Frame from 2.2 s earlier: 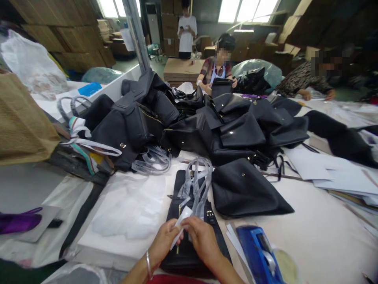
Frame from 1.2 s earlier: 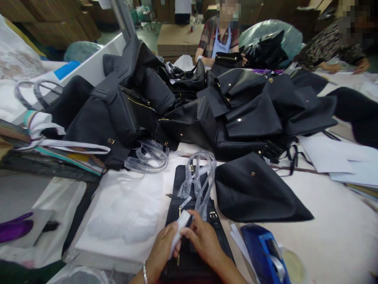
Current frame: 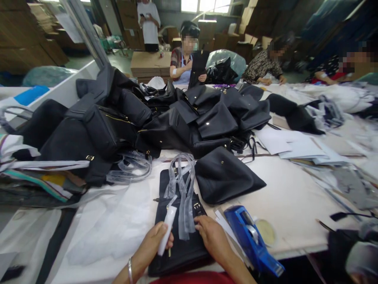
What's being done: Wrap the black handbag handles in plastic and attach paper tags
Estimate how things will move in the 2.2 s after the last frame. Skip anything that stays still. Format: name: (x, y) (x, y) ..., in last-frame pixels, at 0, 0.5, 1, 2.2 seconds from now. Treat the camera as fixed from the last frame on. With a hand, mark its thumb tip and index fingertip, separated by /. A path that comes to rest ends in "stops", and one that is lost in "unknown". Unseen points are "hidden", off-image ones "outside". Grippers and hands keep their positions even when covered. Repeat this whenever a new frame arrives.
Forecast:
black backpack with plastic-wrapped straps: (180, 225) (181, 225) (179, 220) (186, 220)
left hand: (170, 224)/(170, 233) (165, 234)/(163, 219) (186, 228)/(186, 213) (173, 207)/(176, 203)
right hand: (200, 226)/(194, 222) (205, 233)/(198, 228) (203, 236)/(196, 226) (200, 197)/(193, 190)

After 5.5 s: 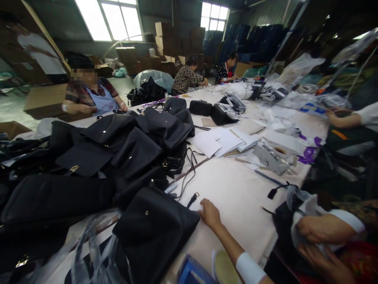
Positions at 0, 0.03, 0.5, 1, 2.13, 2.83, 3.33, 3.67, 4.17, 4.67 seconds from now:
white paper sheet: (197, 204) (196, 205) (203, 203) outside outside outside outside outside outside outside
right hand: (202, 211)/(202, 205) (202, 210)/(202, 206) (211, 195)/(213, 194) (167, 266)/(163, 256) unknown

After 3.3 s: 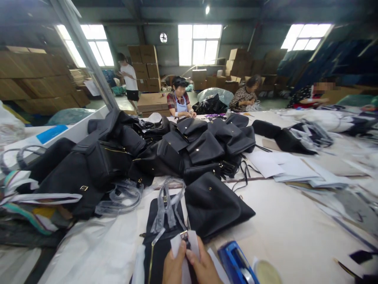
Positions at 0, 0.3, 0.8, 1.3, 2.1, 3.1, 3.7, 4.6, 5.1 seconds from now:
white paper sheet: (185, 248) (184, 248) (184, 249) (185, 250) (184, 245) (196, 252) (202, 252) (203, 248) (209, 244)

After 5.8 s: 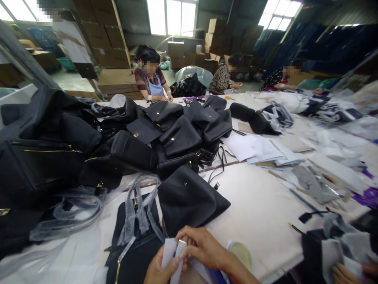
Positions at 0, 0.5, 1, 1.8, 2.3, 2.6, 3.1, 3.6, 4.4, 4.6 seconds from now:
white paper sheet: (174, 256) (176, 254) (175, 259) (182, 261) (182, 266) (170, 270) (176, 266) (178, 259) stops
left hand: (180, 256)/(181, 245) (181, 249)/(182, 240) (181, 251)/(181, 248) (186, 264)/(186, 263) unknown
right hand: (184, 253)/(177, 242) (185, 245)/(180, 239) (181, 244)/(180, 238) (186, 243)/(186, 250) (190, 254)/(185, 253) (180, 256)/(174, 242) (182, 250)/(175, 242) (183, 241)/(177, 237) (185, 237)/(178, 236) (184, 237)/(177, 235)

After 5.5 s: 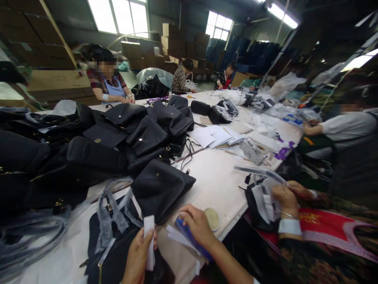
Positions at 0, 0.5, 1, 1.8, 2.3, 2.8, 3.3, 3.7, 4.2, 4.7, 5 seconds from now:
right hand: (184, 214)/(181, 214) (228, 209)/(228, 219) (226, 221)/(220, 217) (218, 239)/(217, 243) (218, 245)/(220, 249) (226, 252)/(228, 259) (226, 251)/(227, 257) (224, 251)/(225, 257) (223, 260)/(227, 264) (176, 233)/(176, 241) (155, 224)/(152, 231)

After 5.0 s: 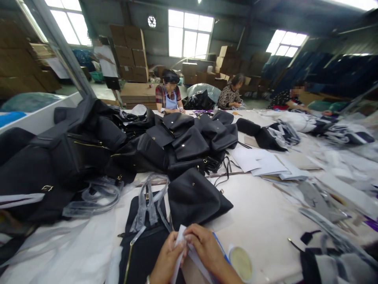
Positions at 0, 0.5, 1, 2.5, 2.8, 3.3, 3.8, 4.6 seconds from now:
white paper sheet: (180, 247) (178, 240) (174, 235) (180, 254) (179, 252) (181, 253) stops
left hand: (185, 240)/(186, 242) (181, 237)/(184, 238) (174, 233)/(180, 237) (183, 256)/(187, 251) (187, 256)/(189, 252) (187, 255)/(186, 254) stops
right hand: (189, 236)/(185, 241) (188, 231)/(186, 222) (178, 227)/(177, 227) (180, 259)/(181, 248) (180, 266)/(184, 246) outside outside outside

